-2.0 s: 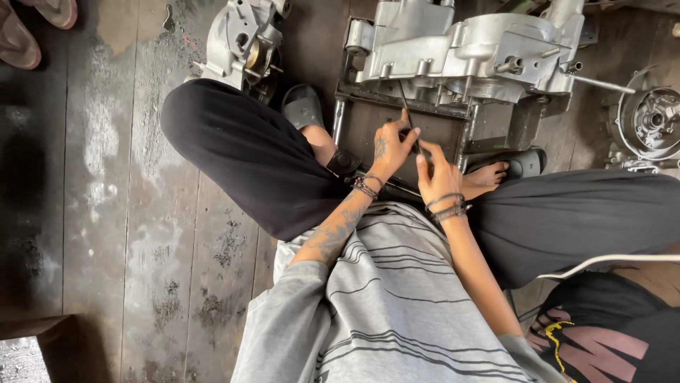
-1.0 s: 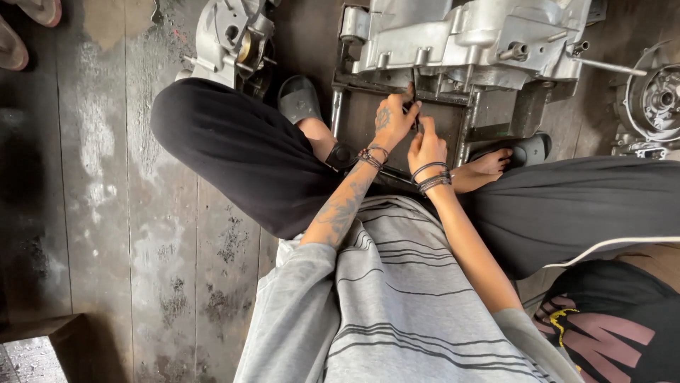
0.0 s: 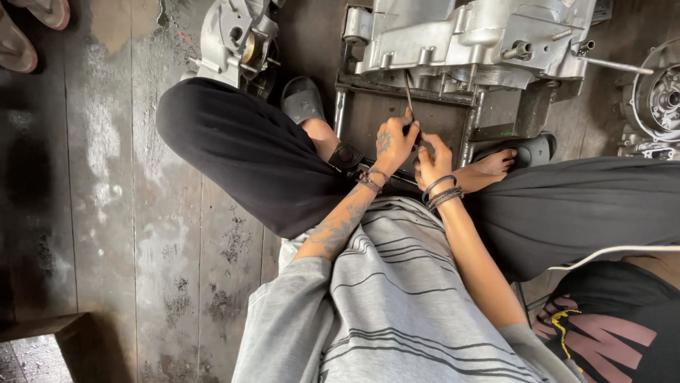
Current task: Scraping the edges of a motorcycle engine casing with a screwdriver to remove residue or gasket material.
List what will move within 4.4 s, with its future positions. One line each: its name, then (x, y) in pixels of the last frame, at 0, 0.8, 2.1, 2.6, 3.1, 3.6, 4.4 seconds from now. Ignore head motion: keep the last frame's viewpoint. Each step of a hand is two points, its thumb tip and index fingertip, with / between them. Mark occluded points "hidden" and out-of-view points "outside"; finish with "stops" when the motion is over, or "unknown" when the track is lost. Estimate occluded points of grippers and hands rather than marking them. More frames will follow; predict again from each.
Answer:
long screwdriver with brown handle: (412, 115) (421, 100) (463, 168) (434, 142) (437, 143) (418, 156) (449, 147)
left hand: (420, 123)/(411, 119) (429, 91)/(419, 86) (393, 116)/(391, 113) (364, 101)/(365, 105) (363, 102)/(365, 106) (362, 103)/(363, 107) (480, 58)/(475, 1)
right hand: (424, 146)/(422, 134) (420, 140)/(423, 111) (468, 192)/(461, 177) (431, 162)/(437, 149) (435, 158)/(441, 150) (421, 163)/(418, 164) (453, 164)/(451, 153)

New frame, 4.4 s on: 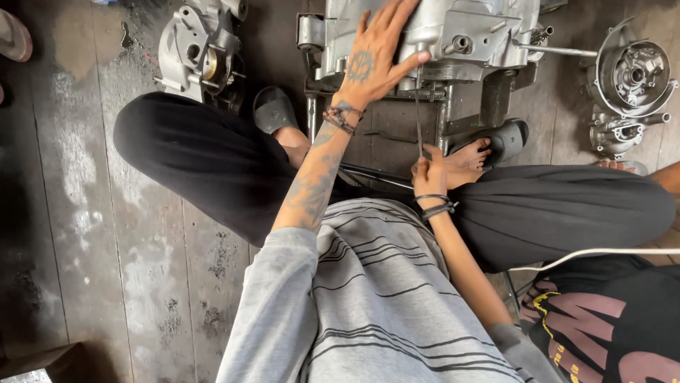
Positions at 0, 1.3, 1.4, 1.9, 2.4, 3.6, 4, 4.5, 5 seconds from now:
long screwdriver with brown handle: (420, 143) (422, 135) (425, 138) (426, 148) (414, 146) (415, 125) (418, 130) (419, 130) (412, 127)
left hand: (430, 53)/outside (407, 26)/(410, 2) (406, 25)/(410, 3) (406, 22)/(409, 1) (407, 27)/(411, 4) (406, 25)/(411, 4) stops
right hand: (425, 159)/(422, 148) (422, 139)/(423, 147) (427, 145)/(429, 154) (433, 164)/(434, 177) (418, 159)/(410, 164) (417, 128)/(411, 150) (422, 135)/(414, 155) (423, 135)/(420, 159) (417, 126)/(410, 148)

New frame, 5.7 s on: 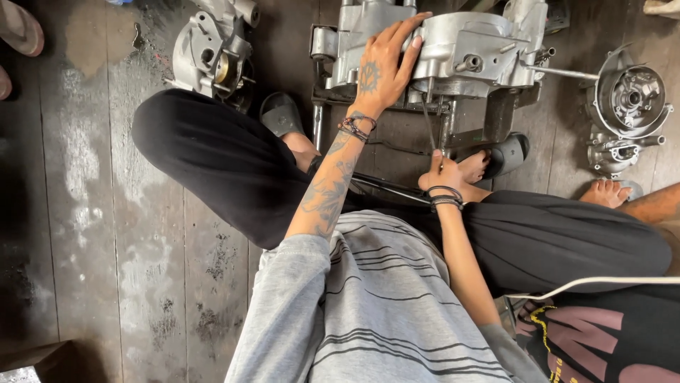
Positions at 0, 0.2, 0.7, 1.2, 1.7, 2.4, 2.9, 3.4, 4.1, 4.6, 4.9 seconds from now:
long screwdriver with brown handle: (433, 147) (434, 147) (436, 148) (411, 164) (383, 135) (382, 139) (373, 137) (378, 135) (375, 138) (369, 135) (399, 165)
left hand: (418, 41)/(429, 16) (420, 39)/(431, 16) (417, 37)/(429, 15) (415, 40)/(426, 16) (414, 44)/(426, 23) (412, 46)/(424, 23) (411, 45)/(418, 24) (412, 44)/(424, 23) stops
right hand: (436, 150)/(437, 173) (438, 150)/(436, 173) (438, 157)/(444, 181) (452, 181)/(413, 182) (386, 154)/(389, 145) (384, 144)/(383, 151) (375, 137)/(369, 148) (383, 136)/(378, 143) (374, 146)/(374, 153) (371, 136)/(365, 147) (400, 163)/(396, 176)

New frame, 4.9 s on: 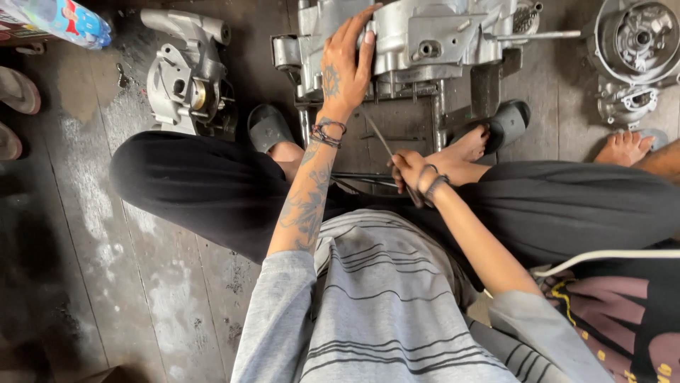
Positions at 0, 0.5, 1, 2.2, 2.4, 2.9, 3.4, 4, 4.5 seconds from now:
long screwdriver with brown handle: (391, 156) (410, 155) (414, 163) (409, 164) (402, 174) (410, 169) (408, 159) (412, 163) (416, 164)
left hand: (369, 34)/(378, 8) (369, 34)/(378, 8) (371, 35)/(376, 9) (368, 36)/(374, 12) (369, 38)/(374, 11) (338, 80)/(340, 55) (405, 130)/(397, 113) (411, 125)/(406, 118) (411, 119)/(410, 112)
right hand: (391, 154)/(390, 167) (411, 162)/(406, 172) (415, 167)/(413, 175) (409, 169)/(408, 175) (406, 178)/(398, 186) (418, 188)/(412, 167) (411, 197)/(415, 171) (418, 190)/(418, 166) (417, 184)/(421, 161)

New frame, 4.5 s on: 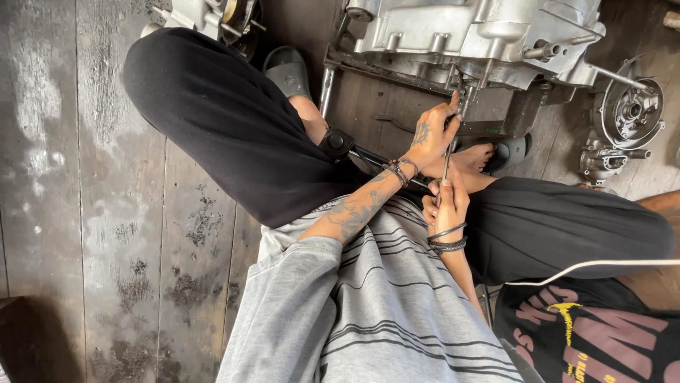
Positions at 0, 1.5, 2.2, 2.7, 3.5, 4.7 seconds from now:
left hand: (458, 114)/(456, 107) (460, 117)/(457, 107) (462, 120)/(459, 106) (447, 132)/(445, 118) (458, 120)/(457, 115) (457, 134)/(455, 117)
right hand: (446, 180)/(455, 158) (448, 181)/(450, 166) (451, 178)/(459, 158) (443, 184)/(444, 168) (449, 182)/(456, 161) (448, 191)/(452, 171)

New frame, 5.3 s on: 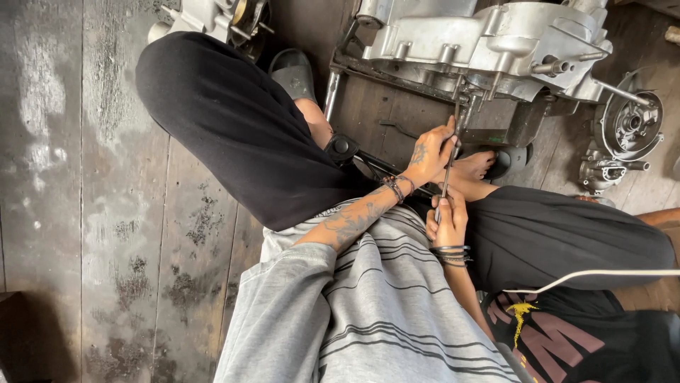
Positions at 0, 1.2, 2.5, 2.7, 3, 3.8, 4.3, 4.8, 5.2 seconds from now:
long screwdriver with brown handle: (448, 166) (450, 164) (453, 171) (455, 164) (454, 149) (455, 149) (451, 142) (443, 155) (457, 181)
left hand: (458, 134)/(458, 131) (461, 124)/(459, 121) (462, 136)/(460, 127) (465, 127)/(464, 115) (467, 110)/(465, 101) (467, 113)/(465, 101) (459, 124)/(456, 112) (454, 135)/(445, 135) (470, 153)/(462, 165)
right hand: (444, 199)/(443, 183) (446, 191)/(444, 175) (448, 201)/(447, 185) (450, 194)/(448, 178) (449, 177)/(453, 163) (444, 176)/(448, 162) (444, 168)/(443, 157) (438, 169)/(437, 162) (456, 219)/(447, 203)

